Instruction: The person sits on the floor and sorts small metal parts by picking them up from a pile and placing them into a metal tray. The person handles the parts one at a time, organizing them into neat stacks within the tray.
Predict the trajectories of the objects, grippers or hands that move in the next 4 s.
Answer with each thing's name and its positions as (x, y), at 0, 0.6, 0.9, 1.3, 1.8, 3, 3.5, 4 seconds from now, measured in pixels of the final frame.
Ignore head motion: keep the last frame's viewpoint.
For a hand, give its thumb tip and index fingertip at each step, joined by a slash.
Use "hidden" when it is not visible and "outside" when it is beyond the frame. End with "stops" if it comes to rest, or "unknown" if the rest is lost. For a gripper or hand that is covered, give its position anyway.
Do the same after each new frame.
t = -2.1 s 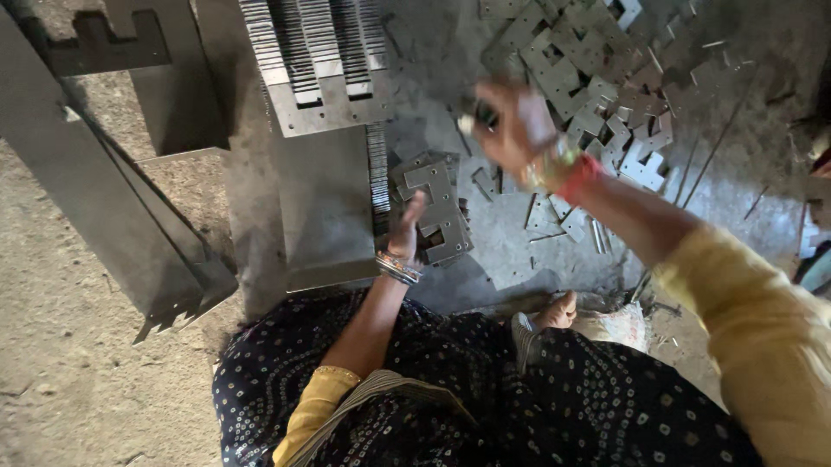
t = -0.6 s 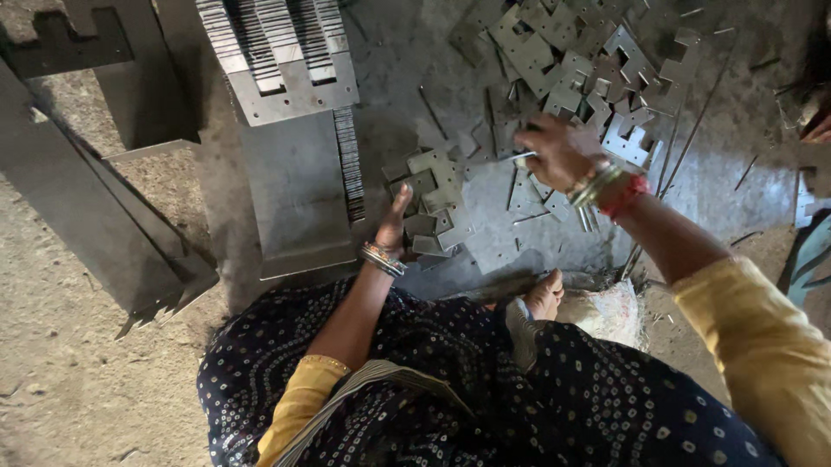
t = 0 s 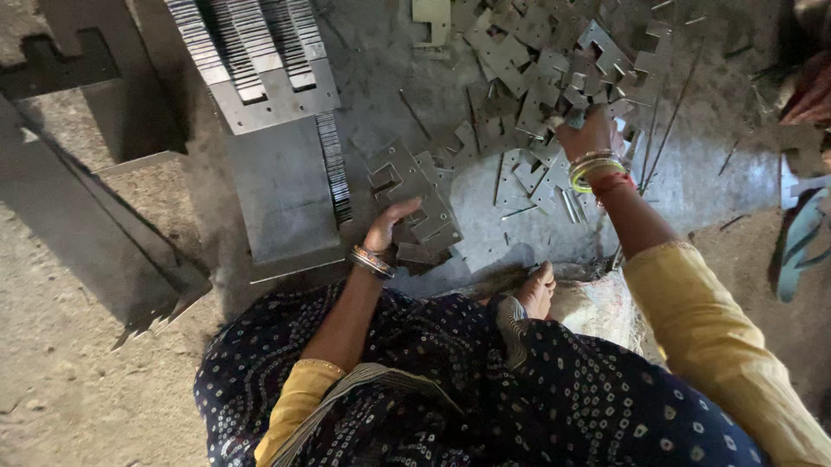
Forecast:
bunch of E-shaped metal plates: (413, 208) (399, 214) (381, 209) (326, 198) (287, 206) (288, 204) (282, 203) (285, 191)
E-shaped metal plate: (580, 101) (452, 179) (427, 180) hidden hidden hidden hidden hidden
left hand: (403, 204)/(417, 202) (407, 212)/(418, 206) (402, 198)/(402, 178) (302, 220)/(302, 172) (270, 176)/(234, 152) (216, 147)/(226, 134) (234, 144)/(227, 143) (225, 139)/(226, 122)
right hand: (559, 125)/(594, 116) (481, 182)/(477, 155) (432, 193)/(431, 147) (334, 208)/(352, 116) (330, 202)/(323, 126) (326, 203)/(326, 121) (336, 197)/(319, 144) (321, 209)/(307, 127)

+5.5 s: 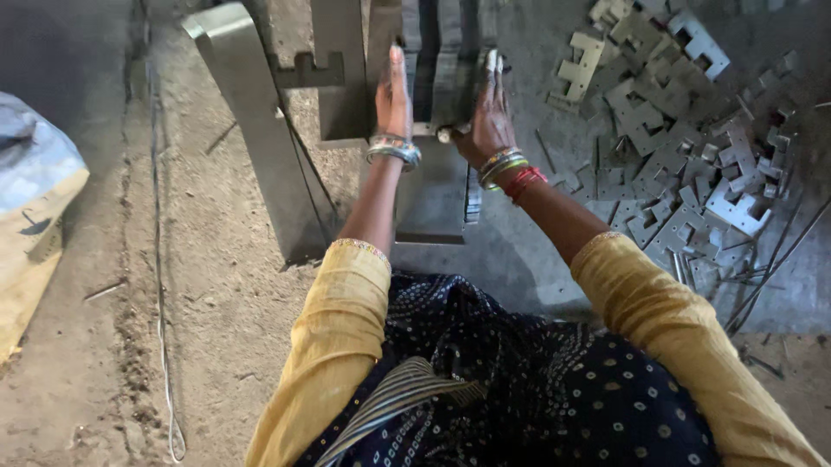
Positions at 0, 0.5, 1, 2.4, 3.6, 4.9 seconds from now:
bunch of E-shaped metal plates: (439, 104) (441, 110) (434, 157) stops
bunch of E-shaped metal plates: hidden hidden hidden hidden (622, 190) (567, 239)
long thin metal rod: (783, 257) (795, 241) (809, 224) outside outside outside
left hand: (387, 69)/(394, 49) (392, 55)/(392, 40) (530, 269)/(527, 241) (527, 295)/(520, 289) (605, 203)/(599, 201) (571, 261)/(562, 244)
right hand: (445, 135)/(498, 63) (461, 132)/(500, 63) (718, 257)/(764, 248) (762, 340)/(795, 335) (724, 217)/(711, 179) (694, 229)/(718, 214)

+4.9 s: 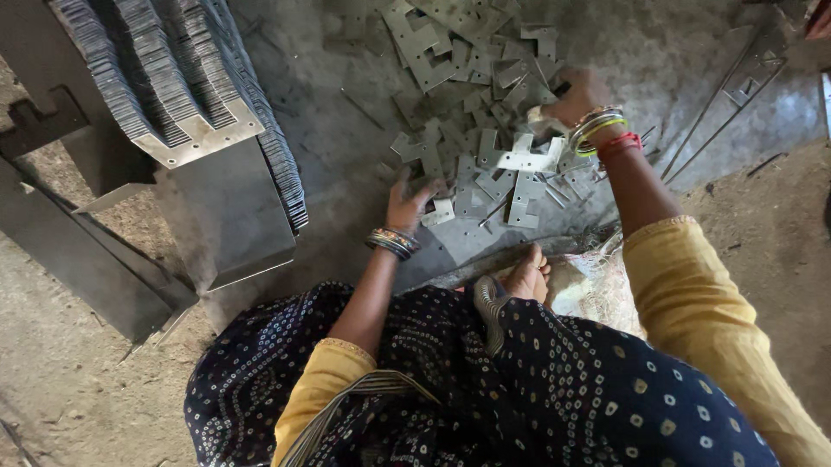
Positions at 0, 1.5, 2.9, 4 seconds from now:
bunch of E-shaped metal plates: (426, 162) (427, 197) (420, 200) (431, 210)
E-shaped metal plate: hidden (529, 67) (534, 101) hidden
left hand: (436, 184)/(425, 168) (410, 180)/(425, 181) (376, 184)/(401, 183) (390, 173)/(432, 181)
right hand: (543, 108)/(561, 85) (486, 172)/(471, 134) (542, 103)/(546, 87) (504, 167)/(493, 144)

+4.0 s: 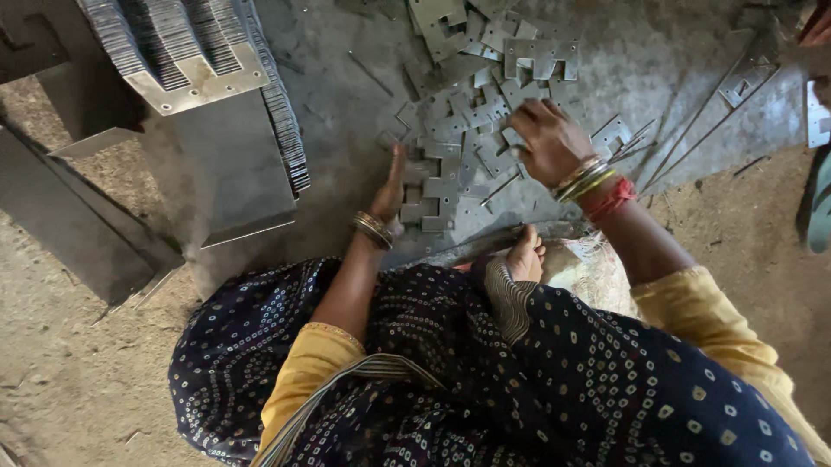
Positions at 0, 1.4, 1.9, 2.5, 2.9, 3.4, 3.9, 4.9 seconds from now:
bunch of E-shaped metal plates: (430, 187) (430, 184) (417, 200) (417, 198) (418, 198) (424, 189) (394, 200) (422, 157)
E-shaped metal plate: hidden (572, 119) (477, 159) hidden hidden hidden hidden hidden
E-shaped metal plate: hidden hidden (613, 139) (594, 151) (625, 109) (521, 140) hidden hidden
left hand: (391, 145)/(431, 157) (381, 144)/(442, 151) (373, 155)/(378, 146) (384, 155)/(378, 145) (386, 156)/(404, 154) (435, 177)/(435, 166) (419, 180)/(415, 168) (451, 160)/(438, 137)
right hand: (510, 147)/(501, 122) (590, 112)/(594, 104) (493, 166)/(504, 138) (611, 154)/(590, 126) (625, 112)/(636, 102) (545, 151)/(547, 136) (576, 123)/(564, 120) (548, 55)/(552, 30)

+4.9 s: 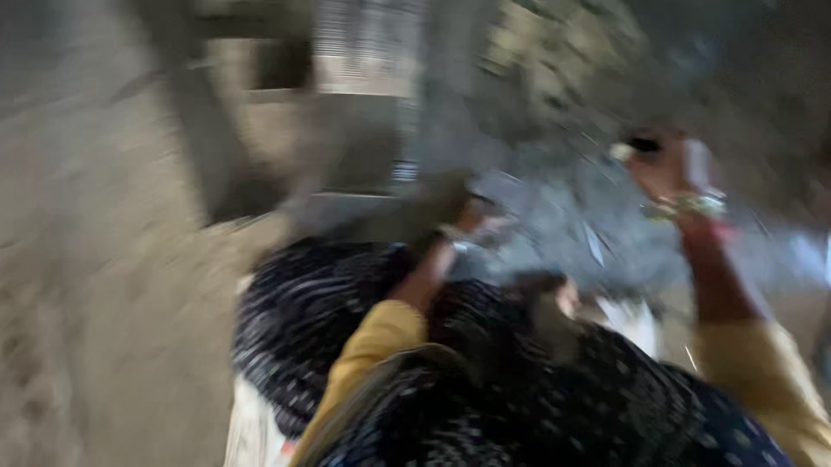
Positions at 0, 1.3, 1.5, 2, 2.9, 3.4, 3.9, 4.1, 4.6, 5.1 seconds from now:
bunch of E-shaped metal plates: (487, 214) (496, 235) (496, 235) (491, 239) (494, 237) (485, 239) (489, 232) (491, 238) (481, 233) (484, 229)
E-shaped metal plate: hidden (603, 232) (600, 232) (577, 241) hidden hidden hidden hidden hidden hidden
left hand: (513, 225)/(505, 202) (513, 224)/(509, 210) (513, 225)/(508, 211) (509, 219)/(508, 206) (510, 225)/(500, 208) (491, 225)/(492, 216) (499, 220)/(501, 213) (499, 215)/(503, 212) (472, 215)/(477, 211) (477, 209)/(485, 208)
right hand: (629, 166)/(637, 148) (608, 250)/(624, 227) (606, 249)/(617, 233) (576, 239)/(568, 225) (595, 249)/(592, 235) (613, 170)/(631, 138) (566, 202)/(568, 178) (558, 191)/(556, 164) (570, 185)/(575, 165) (590, 183)/(601, 160)

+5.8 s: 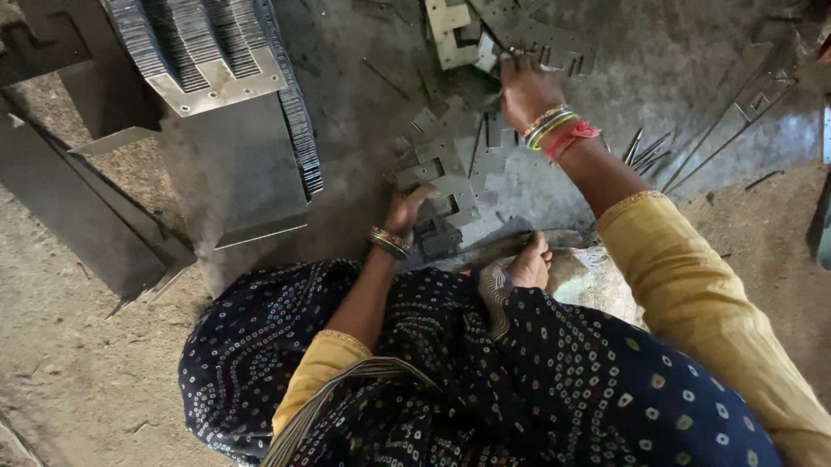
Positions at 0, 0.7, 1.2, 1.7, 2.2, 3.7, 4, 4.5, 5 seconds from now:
E-shaped metal plate: hidden (533, 127) (519, 115) hidden hidden hidden hidden hidden hidden
small metal offcut: hidden hidden hidden hidden hidden hidden (541, 146) (669, 211) (669, 211)
left hand: (426, 191)/(439, 190) (430, 186)/(438, 180) (435, 189)/(442, 185) (425, 198)/(445, 188) (424, 185)/(434, 176) (425, 193)/(441, 191) (424, 189)/(441, 189) (413, 181)/(427, 170) (419, 188)/(434, 189)
right hand: (510, 89)/(510, 60) (476, 183)/(475, 163) (536, 142)/(530, 115) (523, 152)/(517, 118) (516, 151)/(513, 150) (541, 103)/(576, 72) (539, 125)/(549, 102) (483, 184)/(479, 183) (483, 183)/(512, 156)

